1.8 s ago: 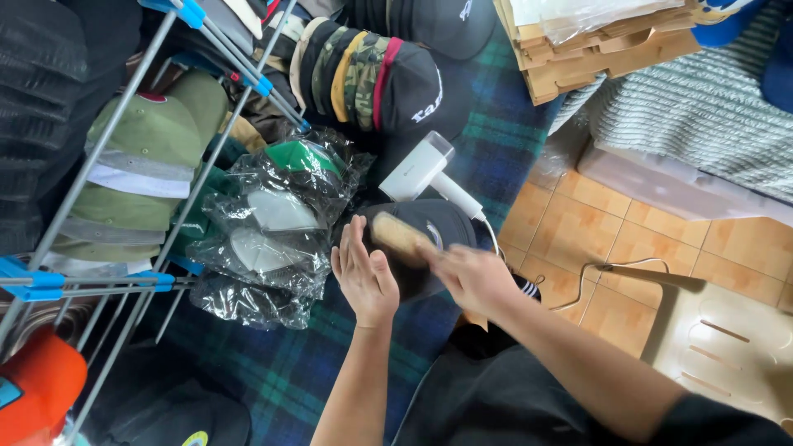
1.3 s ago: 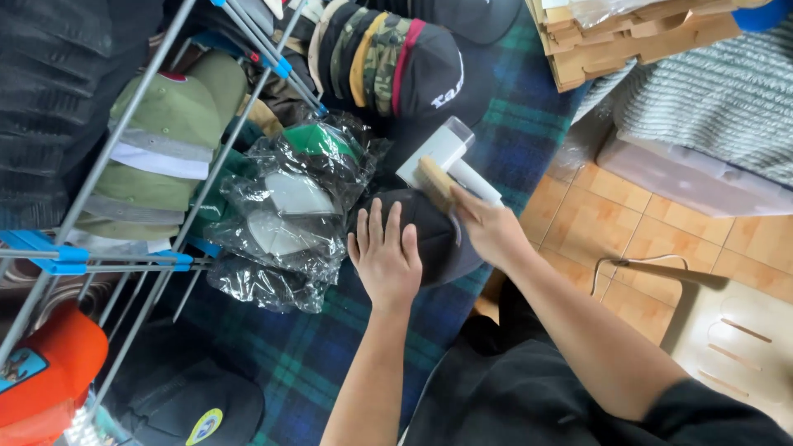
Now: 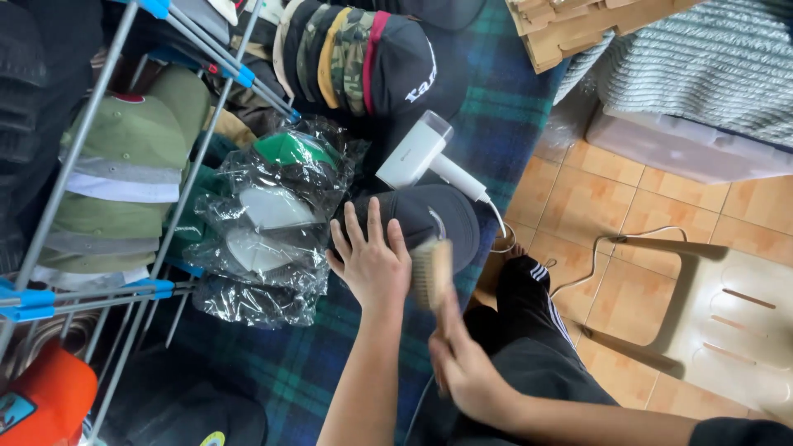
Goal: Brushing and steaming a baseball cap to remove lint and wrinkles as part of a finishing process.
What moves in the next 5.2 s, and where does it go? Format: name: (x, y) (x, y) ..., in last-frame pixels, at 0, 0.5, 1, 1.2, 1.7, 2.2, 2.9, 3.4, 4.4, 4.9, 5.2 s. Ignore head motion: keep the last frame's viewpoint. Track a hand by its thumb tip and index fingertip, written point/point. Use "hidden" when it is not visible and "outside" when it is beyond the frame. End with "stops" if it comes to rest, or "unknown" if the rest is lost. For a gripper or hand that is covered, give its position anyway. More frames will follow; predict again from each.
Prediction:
wooden bristle brush: (439, 307) (447, 221) (487, 221) (465, 210) (469, 362) (545, 237) (505, 106) (516, 105) stops
white handheld steamer: (426, 159) (426, 159) (426, 159) (426, 159) (426, 159) (426, 159) (426, 159) (424, 157) (453, 138) (411, 142) (388, 161)
left hand: (392, 221)/(372, 201) (392, 223)/(372, 202) (393, 226)/(371, 205) (392, 226)/(371, 205) (393, 225)/(372, 203) (391, 232)/(369, 211) (402, 228)/(382, 204) (380, 229)/(345, 230) (379, 237)/(361, 225) (371, 247)/(354, 233) (366, 254)/(344, 240)
right hand: (438, 327)/(451, 271) (458, 239)/(446, 205) (497, 237)/(479, 215) (478, 229)/(461, 205) (486, 366)/(478, 370) (551, 256)/(552, 241) (514, 116)/(513, 98) (457, 195)/(453, 173) (491, 181)/(472, 168) (475, 184)/(447, 148) (456, 174)/(416, 145)

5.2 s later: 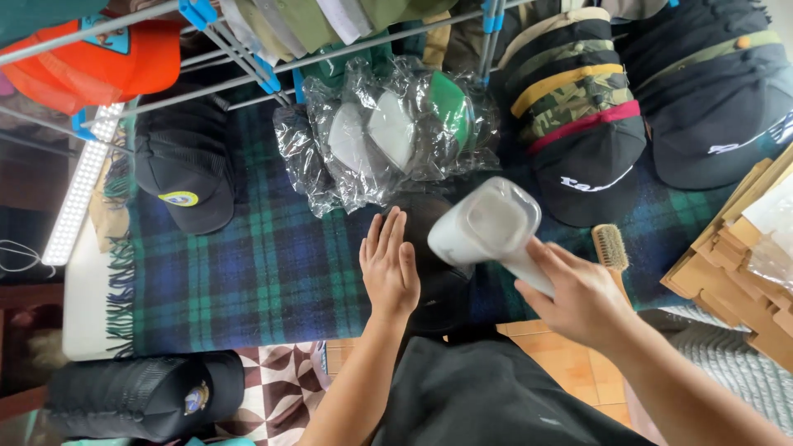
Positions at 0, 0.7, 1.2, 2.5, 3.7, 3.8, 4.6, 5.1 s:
white handheld steamer: (493, 232) (409, 193) (393, 198) (509, 197) (345, 192) (320, 208) (291, 237) (324, 181)
left hand: (403, 244)/(402, 214) (411, 261)/(363, 230) (409, 262)/(362, 234) (413, 259)/(364, 235) (392, 281)/(366, 265) (391, 287)/(365, 268) (394, 326)/(380, 297) (385, 317)/(376, 291)
right hand: (517, 280)/(522, 231) (479, 222)/(458, 176) (463, 212)/(438, 172) (531, 230)/(535, 197) (408, 201)/(383, 159) (373, 204)/(352, 172) (324, 214)/(331, 202) (373, 178)/(370, 158)

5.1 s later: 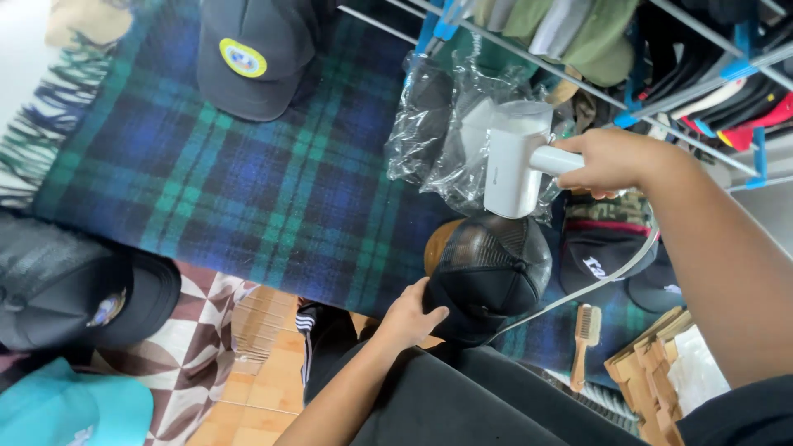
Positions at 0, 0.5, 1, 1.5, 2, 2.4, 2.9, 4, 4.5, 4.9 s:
white handheld steamer: (523, 161) (614, 234) (571, 301) (589, 298) (619, 273) (609, 287) (555, 342) (509, 366) (503, 369) (515, 364)
black mesh-back baseball cap: (487, 275) (488, 275) (458, 270) (450, 263) (504, 271) stops
left hand: (446, 308)/(426, 276) (439, 295)/(432, 280) (425, 300)/(421, 298) (470, 326)/(459, 331) (550, 296)/(544, 297) (548, 230)/(545, 224) (557, 233)/(555, 232) (551, 260)/(553, 238) stops
right hand: (565, 187)/(544, 163) (618, 288)/(634, 250) (567, 338)/(571, 316) (585, 341)/(599, 312) (614, 323)/(632, 289) (615, 338)/(632, 296) (563, 374)/(585, 350) (470, 367)/(476, 365) (465, 368)/(469, 366) (479, 373)/(487, 366)

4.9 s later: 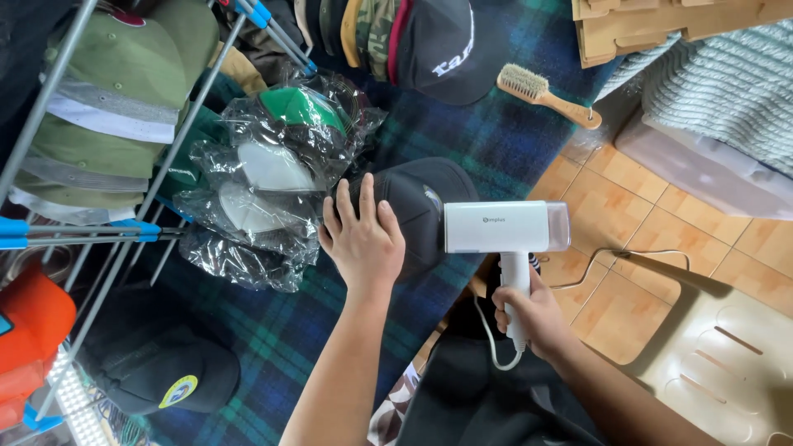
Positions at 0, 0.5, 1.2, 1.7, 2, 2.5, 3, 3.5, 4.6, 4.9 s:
white handheld steamer: (508, 239) (503, 202) (470, 135) (401, 101) (429, 104) (469, 129) (507, 246) (576, 198) (440, 139) (445, 145)
black mesh-back baseball cap: (409, 216) (409, 216) (409, 216) (409, 216) (409, 216) (409, 216) (409, 216) (409, 216) (401, 241) (397, 234)
left hand: (379, 201)/(365, 175) (378, 200)/(362, 172) (380, 195)/(364, 168) (379, 194)/(364, 168) (381, 195)/(364, 167) (382, 197)/(364, 170) (380, 201)/(362, 174) (395, 206)/(374, 175) (391, 215)/(361, 191) (352, 265)/(335, 253)
right hand: (495, 295)/(500, 268) (520, 250)/(510, 237) (509, 174)/(487, 159) (448, 130)/(429, 124) (470, 136)/(457, 109) (499, 180)/(488, 139) (519, 299)/(525, 265) (577, 237)/(592, 219) (463, 169)/(469, 164) (526, 105)/(525, 97)

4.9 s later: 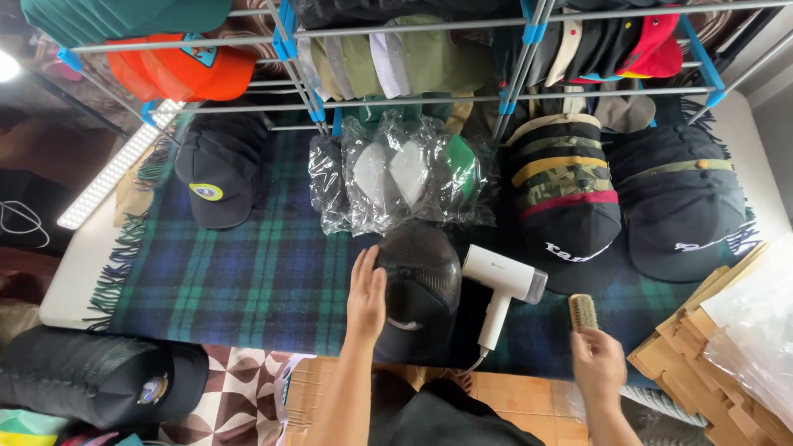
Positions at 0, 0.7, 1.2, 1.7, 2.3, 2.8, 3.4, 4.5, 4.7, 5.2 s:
wooden bristle brush: (586, 334) (548, 311) (487, 240) (391, 285) (478, 262) (433, 313) (488, 369) (432, 384) (464, 329) (385, 369)
left hand: (381, 272)/(379, 253) (380, 318)/(381, 327) (377, 319)/(380, 326) (383, 332)/(383, 338) (385, 337)/(382, 336) (384, 332)/(381, 322) (385, 333)/(379, 318) (384, 331)/(387, 324) (385, 334)/(385, 334) (373, 349)/(390, 339)
right hand: (571, 334)/(576, 330) (541, 329)/(542, 299) (483, 251)/(475, 233) (400, 278)/(378, 289) (474, 273)/(473, 257) (449, 312)/(427, 300) (492, 378)/(491, 353) (416, 399)/(439, 382) (445, 343)/(465, 330) (376, 382)/(380, 359)

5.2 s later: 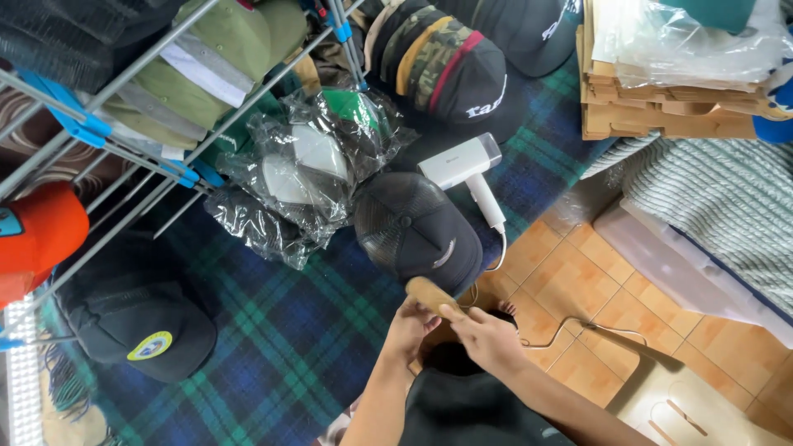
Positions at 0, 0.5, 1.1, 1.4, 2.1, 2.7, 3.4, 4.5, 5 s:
wooden bristle brush: (454, 312) (475, 232) (469, 293) (457, 286) (457, 294) (501, 269) (547, 170) (550, 156) (550, 156)
left hand: (432, 308)/(435, 288) (424, 291)/(425, 287) (426, 291)/(423, 282) (429, 291)/(431, 290) (429, 290)/(434, 287) (430, 288)/(434, 288) (417, 291)/(417, 284) (377, 240)/(357, 230) (371, 252)/(360, 241)
right hand: (459, 326)/(445, 307) (470, 255)/(468, 227) (467, 310)/(468, 282) (457, 282)/(471, 257) (464, 305)/(440, 299) (505, 279)/(501, 250) (550, 170)/(547, 174) (431, 180)/(415, 162) (450, 184)/(435, 176)

